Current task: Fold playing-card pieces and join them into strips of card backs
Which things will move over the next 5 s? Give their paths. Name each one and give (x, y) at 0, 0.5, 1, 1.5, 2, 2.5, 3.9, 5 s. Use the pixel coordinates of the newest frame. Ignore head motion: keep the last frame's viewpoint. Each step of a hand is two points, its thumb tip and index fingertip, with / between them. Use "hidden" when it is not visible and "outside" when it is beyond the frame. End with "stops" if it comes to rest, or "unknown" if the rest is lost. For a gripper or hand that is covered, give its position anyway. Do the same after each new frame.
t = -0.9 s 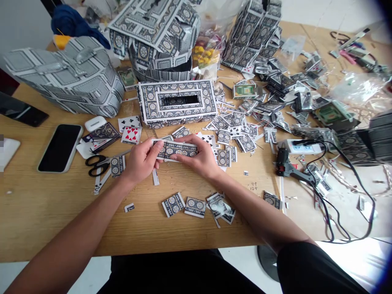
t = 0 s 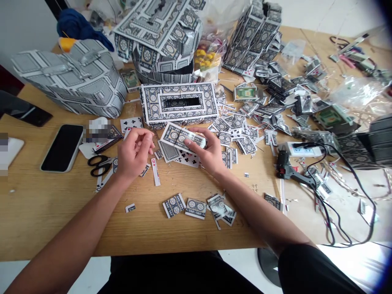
long strip of card backs: (183, 139) (186, 137) (191, 140) (191, 141) (189, 141) (188, 144) (179, 154) (180, 154)
small folded card piece: (174, 206) (174, 206) (174, 206) (174, 206) (181, 207) (164, 148) (156, 144) (155, 141)
left hand: (151, 136)/(152, 137) (143, 144)/(152, 148) (147, 147)/(155, 150) (161, 156)/(168, 158) (179, 210)/(180, 198) (169, 156)/(170, 149) (156, 142)/(154, 132) (155, 139)/(152, 130)
right hand: (185, 141)/(188, 132) (185, 144)/(195, 136) (192, 139)/(193, 135) (193, 135)/(194, 138) (192, 136)/(193, 138) (190, 137)/(189, 136) (180, 152)/(177, 144) (180, 151)/(177, 144)

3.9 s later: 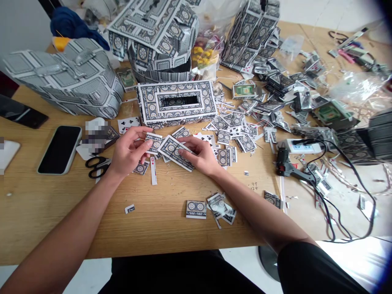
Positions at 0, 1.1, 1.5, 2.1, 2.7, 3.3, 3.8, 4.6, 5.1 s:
long strip of card backs: (178, 154) (178, 154) (178, 154) (177, 155) (176, 155) (176, 155) (176, 156) (176, 162) (180, 166)
small folded card piece: (154, 144) (153, 141) (154, 142) (158, 146) (158, 147) (158, 148) (158, 149) (161, 154) (165, 156)
left hand: (154, 142)/(151, 132) (152, 139)/(150, 130) (155, 140)/(152, 131) (156, 144)/(156, 133) (157, 145)/(157, 136) (156, 146)/(157, 136) (155, 147)/(157, 137) (159, 149)/(160, 138) (161, 149)/(166, 145)
right hand: (178, 152)/(176, 144) (178, 151)/(176, 144) (177, 152)/(174, 143) (178, 154)/(172, 144) (178, 154)/(173, 145) (179, 154)/(172, 145) (178, 156)/(171, 148) (177, 163)/(178, 155) (172, 164)/(182, 165)

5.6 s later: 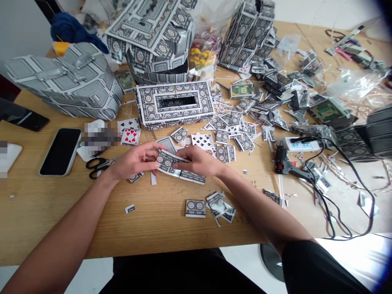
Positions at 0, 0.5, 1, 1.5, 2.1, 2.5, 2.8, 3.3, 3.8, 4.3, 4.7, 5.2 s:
long strip of card backs: (181, 167) (181, 168) (181, 173) (180, 170) (180, 170) (181, 172) (179, 166) (177, 163) (176, 162) (177, 157) stops
small folded card piece: (165, 161) (165, 163) (165, 169) (163, 166) (163, 166) (164, 168) (162, 160) (162, 154) (161, 153) (164, 145) stops
left hand: (162, 165)/(167, 151) (161, 160)/(167, 160) (161, 171)/(169, 165) (161, 169)/(164, 167) (162, 169)/(165, 166) (163, 172)/(168, 167) (160, 160)/(166, 146) (162, 158)/(165, 142) (163, 157)/(165, 142) (159, 149)/(160, 137) (161, 150)/(160, 139) (162, 152)/(162, 141)
right hand: (174, 169)/(182, 168) (176, 167)/(183, 168) (175, 173)/(176, 173) (173, 170)/(172, 163) (172, 171)/(178, 162) (171, 173)/(178, 165) (176, 167)/(178, 155) (173, 161)/(173, 151) (171, 161)/(173, 152) (171, 156)/(181, 153) stops

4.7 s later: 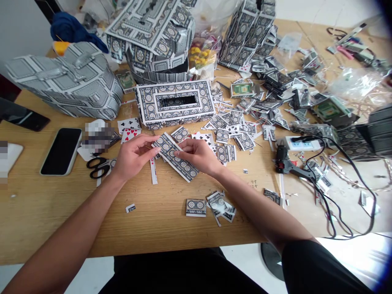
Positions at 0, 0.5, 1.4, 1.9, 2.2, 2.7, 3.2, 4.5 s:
left hand: (161, 150)/(161, 138) (163, 151)/(162, 141) (164, 155)/(157, 146) (165, 153)/(159, 150) (164, 153)/(160, 150) (162, 152)/(160, 151) (160, 149)/(157, 147) (168, 162)/(169, 140)
right hand: (171, 156)/(181, 152) (169, 155)/(179, 153) (176, 154)/(175, 155) (176, 155)/(174, 156) (176, 155)/(175, 157) (176, 156)/(175, 157) (174, 157)/(176, 149) (173, 159)/(187, 163)

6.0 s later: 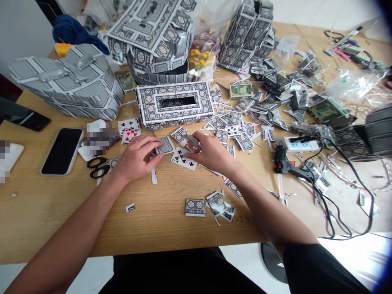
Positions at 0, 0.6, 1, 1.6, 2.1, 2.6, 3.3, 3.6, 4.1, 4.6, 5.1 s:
long strip of card backs: (192, 145) (189, 149) (186, 143) (187, 152) (190, 158) (188, 160) (187, 161) (187, 162) (184, 160) (183, 163) (182, 163)
clubs playing card with ornate back: (184, 159) (181, 161) (178, 165) (156, 146) (154, 141) (159, 145) (160, 153) (161, 154) (160, 153) (159, 157) (160, 157)
left hand: (162, 155)/(166, 145) (163, 159)/(171, 153) (169, 161)/(177, 158) (153, 146)/(148, 144) (152, 140)/(147, 141) (159, 145)/(153, 145) (163, 152)/(159, 154) (163, 155)/(160, 156) (164, 155)/(161, 156) (165, 160)/(160, 161) (166, 160)/(162, 160)
right hand: (187, 154)/(189, 145) (187, 160)/(183, 150) (181, 161)/(181, 153) (179, 163)/(182, 158) (179, 164)/(190, 162) (178, 165)/(186, 164) (180, 166)/(191, 163) (180, 167)/(195, 163) (180, 167)/(193, 163) (181, 171)/(191, 168) (179, 170)/(188, 167)

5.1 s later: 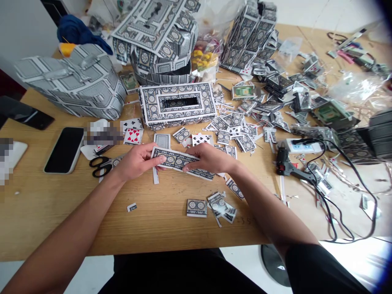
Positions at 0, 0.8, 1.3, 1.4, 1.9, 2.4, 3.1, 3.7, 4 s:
long strip of card backs: (184, 163) (178, 158) (175, 160) (175, 160) (174, 158) (172, 156) stops
clubs playing card with ornate back: (162, 158) (153, 153) (152, 154) (152, 154) (153, 153) (152, 153) (153, 151) stops
left hand: (168, 160)/(164, 160) (166, 155)/(163, 157) (167, 160)/(166, 158) (167, 158)/(166, 156) (168, 157)/(167, 152) (167, 156)/(167, 153) (165, 153)/(162, 149) (166, 153)/(162, 155) (165, 152)/(162, 150)
right hand: (181, 170)/(190, 167) (185, 163)/(188, 164) (183, 163)/(188, 166) (183, 164)/(186, 167) (184, 161)/(184, 163) (182, 160)/(183, 161) (181, 159)/(182, 160) (181, 160)/(183, 163) (180, 159)/(180, 160)

